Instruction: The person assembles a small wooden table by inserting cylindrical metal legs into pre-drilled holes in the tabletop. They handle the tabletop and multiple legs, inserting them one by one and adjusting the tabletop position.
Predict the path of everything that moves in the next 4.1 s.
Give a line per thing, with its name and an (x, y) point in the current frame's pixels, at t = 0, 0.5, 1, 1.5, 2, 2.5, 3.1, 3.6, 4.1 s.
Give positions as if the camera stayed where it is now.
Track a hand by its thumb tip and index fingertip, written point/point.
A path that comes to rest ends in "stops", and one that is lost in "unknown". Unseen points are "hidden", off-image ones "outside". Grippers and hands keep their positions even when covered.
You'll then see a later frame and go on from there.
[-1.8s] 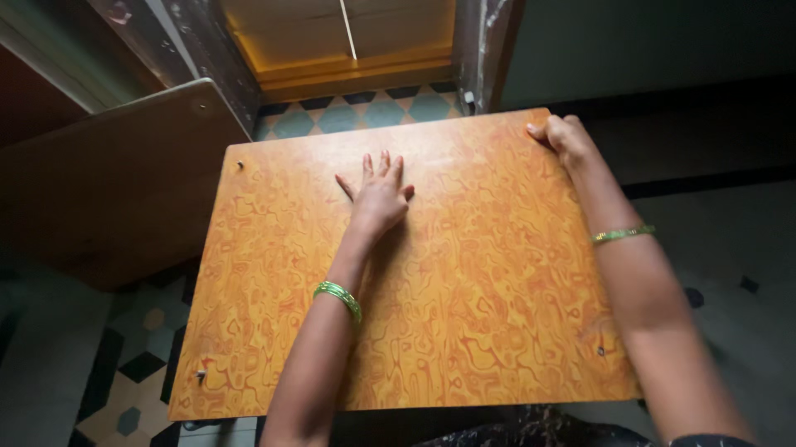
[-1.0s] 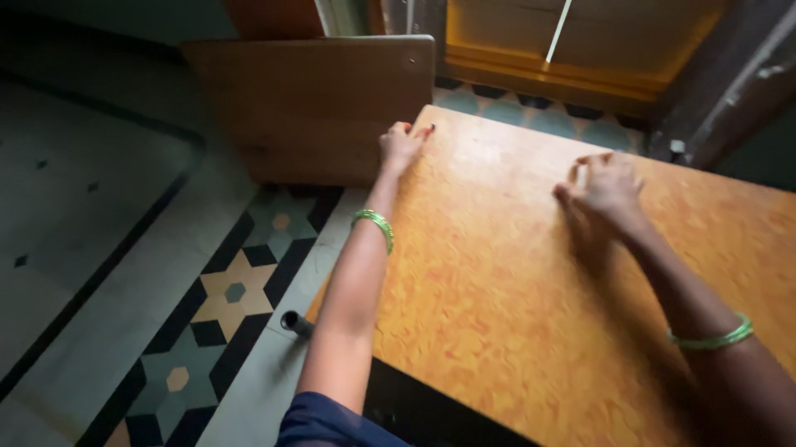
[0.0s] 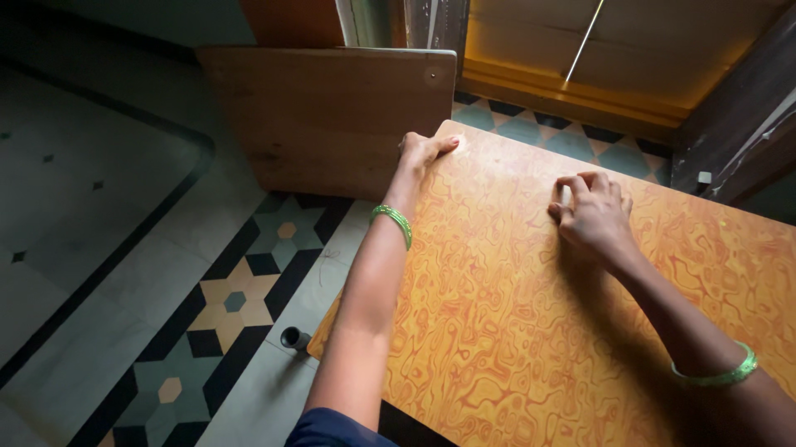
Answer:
orange wood-grain tabletop panel: (560, 317) (568, 322) (587, 310) (560, 298) (564, 298) (540, 272) (529, 277) (532, 273) (550, 282)
left hand: (458, 138)/(447, 155) (444, 143)/(453, 151) (436, 162)/(429, 171) (387, 229)/(367, 243) (367, 278)/(365, 260) (334, 273)/(338, 258) (318, 256)/(328, 245) (327, 264)/(332, 248) (356, 238)/(351, 241)
right hand: (553, 205)/(563, 182) (555, 206)/(566, 185) (560, 210)/(571, 190) (580, 263)/(598, 244) (659, 306)/(695, 291) (715, 372)/(753, 358) outside/(728, 398) outside/(730, 392) (741, 383)/(721, 379)

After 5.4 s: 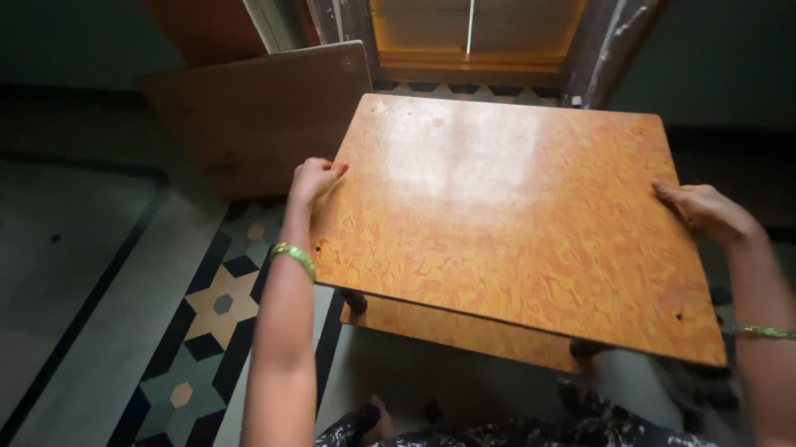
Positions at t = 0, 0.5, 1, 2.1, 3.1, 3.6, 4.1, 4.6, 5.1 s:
orange wood-grain tabletop panel: (510, 209) (512, 235) (496, 226) (486, 231) (468, 224) (475, 223) (501, 225) (496, 236) (492, 236)
left hand: (347, 168)/(337, 174) (372, 115)/(361, 123) (376, 109)/(376, 119) (367, 115)/(364, 121) (438, 120)/(413, 132) (547, 160)/(536, 129) (419, 127)/(410, 120) (374, 113)/(372, 117) (374, 114)/(373, 119)
right hand: (659, 189)/(658, 207) (661, 149)/(649, 168) (637, 144)/(630, 158) (636, 139)/(630, 152) (638, 134)/(618, 142) (625, 140)/(617, 147) (634, 146)/(656, 148) (484, 146)/(498, 125) (473, 145)/(487, 127)

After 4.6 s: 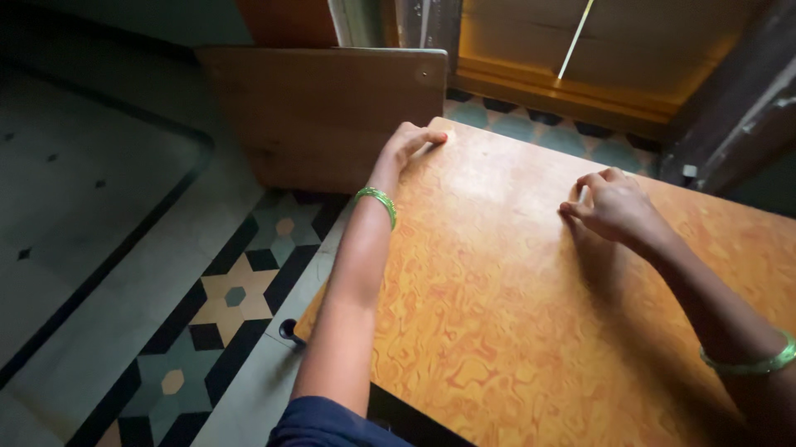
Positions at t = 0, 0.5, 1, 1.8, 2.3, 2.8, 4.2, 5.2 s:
orange wood-grain tabletop panel: (547, 310) (542, 308) (565, 313) (562, 290) (553, 283) (567, 292) (364, 138) (340, 143)
left hand: (441, 138)/(436, 141) (440, 139)/(437, 143) (439, 141)/(427, 145) (437, 146)/(418, 140) (427, 145)/(420, 157) (420, 140)/(416, 147) (159, 144)/(155, 143) (213, 169)/(212, 160)
right hand: (561, 208)/(581, 186) (549, 205)/(568, 186) (748, 227)/(779, 222) (737, 238)/(727, 241) (733, 242)/(724, 244) (755, 235)/(754, 241) (614, 150)/(620, 150) (471, 107)/(483, 96)

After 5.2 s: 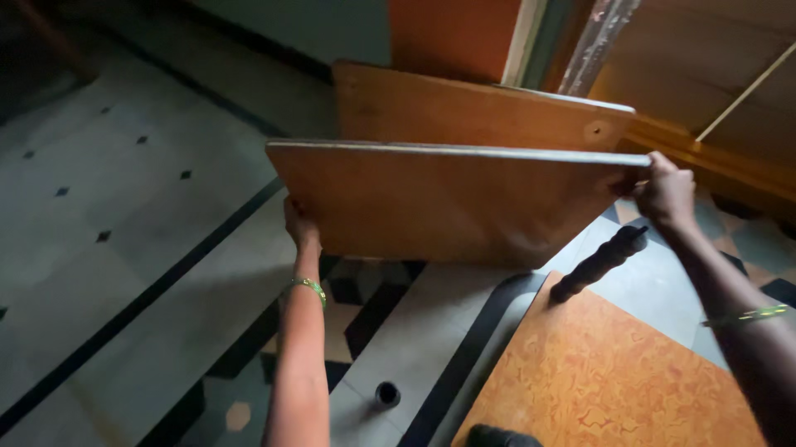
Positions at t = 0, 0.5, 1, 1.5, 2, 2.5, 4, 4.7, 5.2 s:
orange wood-grain tabletop panel: (454, 202) (463, 195) (476, 184) (473, 182) (477, 167) stops
black cylindrical leg segment with bolt: (618, 246) (618, 246) (618, 246) (618, 246) (618, 246) (658, 248) (639, 257) (637, 253) (652, 256)
left hand: (302, 202)/(302, 192) (355, 183)/(322, 167) (484, 197)/(461, 164) (506, 224)/(488, 190) (600, 271)/(596, 236) (621, 296)/(607, 271) (622, 300)/(602, 270) (628, 295)/(603, 268) (623, 293)/(601, 266)
right hand: (621, 186)/(641, 176) (617, 182)/(640, 161) (625, 168)/(645, 162) (630, 177)/(640, 168) (693, 204)/(666, 212) (656, 251)/(693, 234) (659, 277)/(659, 234) (643, 252)/(646, 225) (653, 259)/(654, 249)

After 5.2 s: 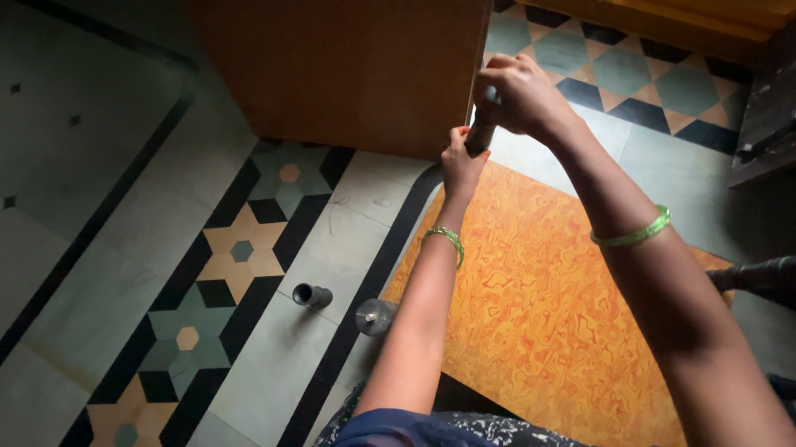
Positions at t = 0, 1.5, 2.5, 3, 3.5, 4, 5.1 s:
black cylindrical leg segment with bolt: (488, 106) (357, 180) (359, 263) stops
black cylindrical leg segment with bolt: (374, 318) (374, 318) (374, 318) (374, 318) (404, 306) (411, 313) (409, 322)
black cylindrical leg segment with threaded hole: hidden (396, 378) (396, 378) (396, 378) (401, 353) (405, 345) (406, 342)
left hand: (489, 150)/(467, 129) (376, 177)/(355, 156) (381, 231)/(361, 209) (402, 237)/(395, 216) (400, 309)/(401, 287) (409, 306)/(404, 287) (411, 310)/(414, 288)
right hand: (479, 106)/(478, 96) (444, 153)/(454, 135) (486, 223)/(489, 207) (398, 326)/(404, 293) (396, 306)/(406, 275) (440, 308)/(405, 303) (407, 321)/(402, 293)

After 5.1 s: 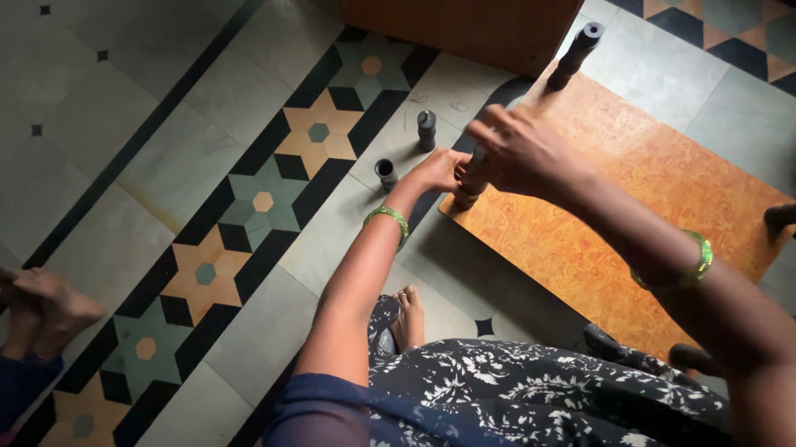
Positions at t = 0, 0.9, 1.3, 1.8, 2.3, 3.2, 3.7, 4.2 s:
black cylindrical leg segment with bolt: (479, 161) (486, 120) (467, 126) (428, 148) (422, 161) (425, 155) stops
left hand: (465, 191)/(470, 172) (463, 195)/(476, 171) (481, 141)/(474, 94) (427, 154)/(425, 134) (420, 164)/(415, 148) (469, 204)/(467, 178) stops
right hand: (473, 170)/(472, 145) (511, 122)/(483, 113) (476, 120)/(461, 100) (491, 142)/(488, 119) (475, 181)/(477, 168) (465, 196)/(460, 174) (469, 198)/(462, 170) (489, 191)/(468, 185)

